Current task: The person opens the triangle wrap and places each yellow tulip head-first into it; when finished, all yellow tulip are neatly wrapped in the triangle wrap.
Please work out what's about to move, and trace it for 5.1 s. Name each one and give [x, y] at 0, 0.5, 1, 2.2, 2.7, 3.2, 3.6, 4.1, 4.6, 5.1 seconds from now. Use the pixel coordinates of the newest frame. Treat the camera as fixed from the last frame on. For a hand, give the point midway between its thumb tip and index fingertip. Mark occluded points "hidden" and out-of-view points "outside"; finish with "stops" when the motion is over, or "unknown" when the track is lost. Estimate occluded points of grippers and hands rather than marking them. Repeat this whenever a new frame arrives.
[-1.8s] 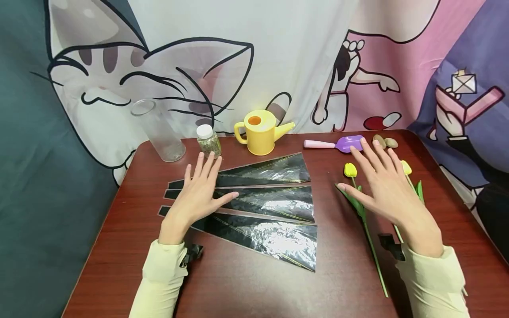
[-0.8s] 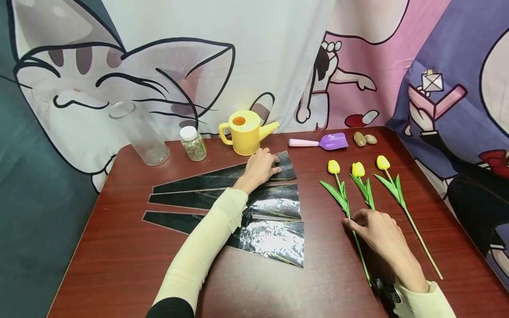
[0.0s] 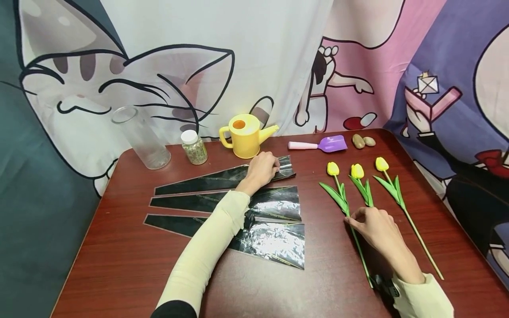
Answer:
yellow tulip: [348, 216] [349, 217] [350, 215] [350, 170] [353, 156] [332, 158] [307, 160] [294, 169] stops
right hand: [350, 221] [351, 222] [352, 218] [352, 170] [350, 155] [328, 157] [305, 161] [293, 167] [304, 160] [332, 153]

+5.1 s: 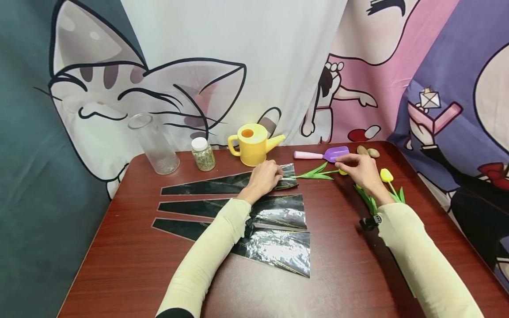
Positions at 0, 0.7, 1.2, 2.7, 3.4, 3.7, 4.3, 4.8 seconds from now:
yellow tulip: [299, 177] [298, 176] [298, 177] [284, 180] stops
right hand: [337, 162] [330, 172] [331, 173] [300, 177] [303, 176] [320, 166] [321, 179] [321, 180]

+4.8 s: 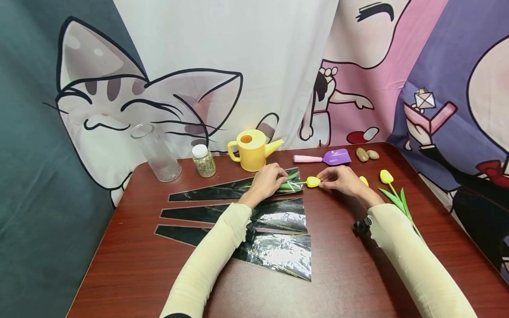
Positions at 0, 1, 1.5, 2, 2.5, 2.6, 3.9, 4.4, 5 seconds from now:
yellow tulip: [285, 185] [248, 187] [246, 186] stops
yellow tulip: [364, 181] [364, 181] [364, 181] [364, 181] [364, 181] [364, 181] [364, 181] [364, 181] [363, 217]
black triangular plastic flower wrap: [222, 213] [222, 213] [222, 213] [222, 213] [222, 213] [222, 213] [222, 213] [234, 212] [233, 211]
left hand: [287, 179] [286, 177] [285, 178] [286, 178] [285, 178] [286, 179] [295, 214] stops
right hand: [320, 183] [300, 181] [298, 182] [299, 181] [320, 175] [322, 176] [380, 225] stops

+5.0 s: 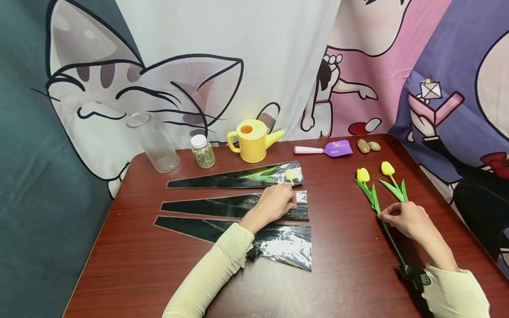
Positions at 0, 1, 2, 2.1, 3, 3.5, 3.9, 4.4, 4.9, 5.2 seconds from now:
yellow tulip: [379, 215] [382, 216] [379, 213] [374, 208] [376, 185] [370, 188] [342, 192] [317, 197] [306, 201] [304, 201]
left hand: [296, 207] [298, 204] [297, 204] [297, 204] [298, 201] [298, 199] stops
right hand: [382, 219] [384, 221] [380, 215] [373, 208] [379, 184] [370, 189] [344, 191] [320, 197] [316, 201] [329, 192]

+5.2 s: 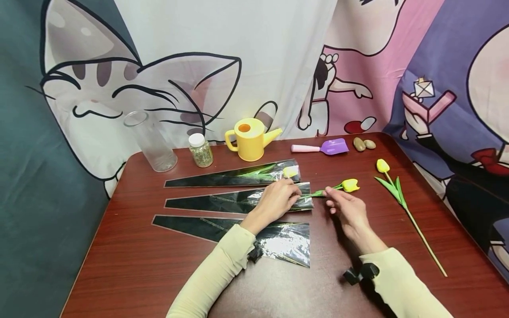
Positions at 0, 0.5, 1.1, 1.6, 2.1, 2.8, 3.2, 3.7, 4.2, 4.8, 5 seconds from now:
yellow tulip: [305, 196] [305, 196] [305, 196] [304, 196] [304, 196] [303, 200] [299, 202] stops
right hand: [327, 189] [341, 181] [338, 191] [339, 192] [342, 191] [330, 198] [317, 199] [313, 195] [311, 195] [322, 192] [328, 192]

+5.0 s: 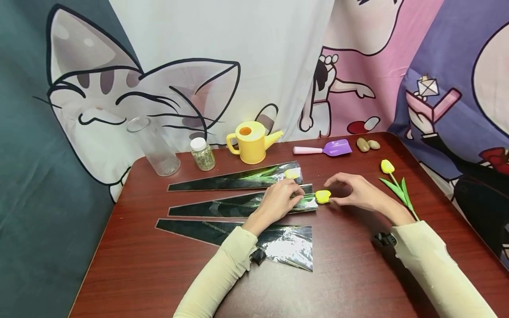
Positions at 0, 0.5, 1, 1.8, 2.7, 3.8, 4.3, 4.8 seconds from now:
yellow tulip: [297, 203] [298, 203] [297, 203] [258, 205] [253, 206] stops
left hand: [304, 197] [304, 197] [304, 197] [307, 193] [305, 196] [301, 215] [301, 243] [299, 246]
right hand: [329, 194] [332, 198] [330, 198] [317, 194] [321, 194] [394, 201] [416, 215] [416, 216]

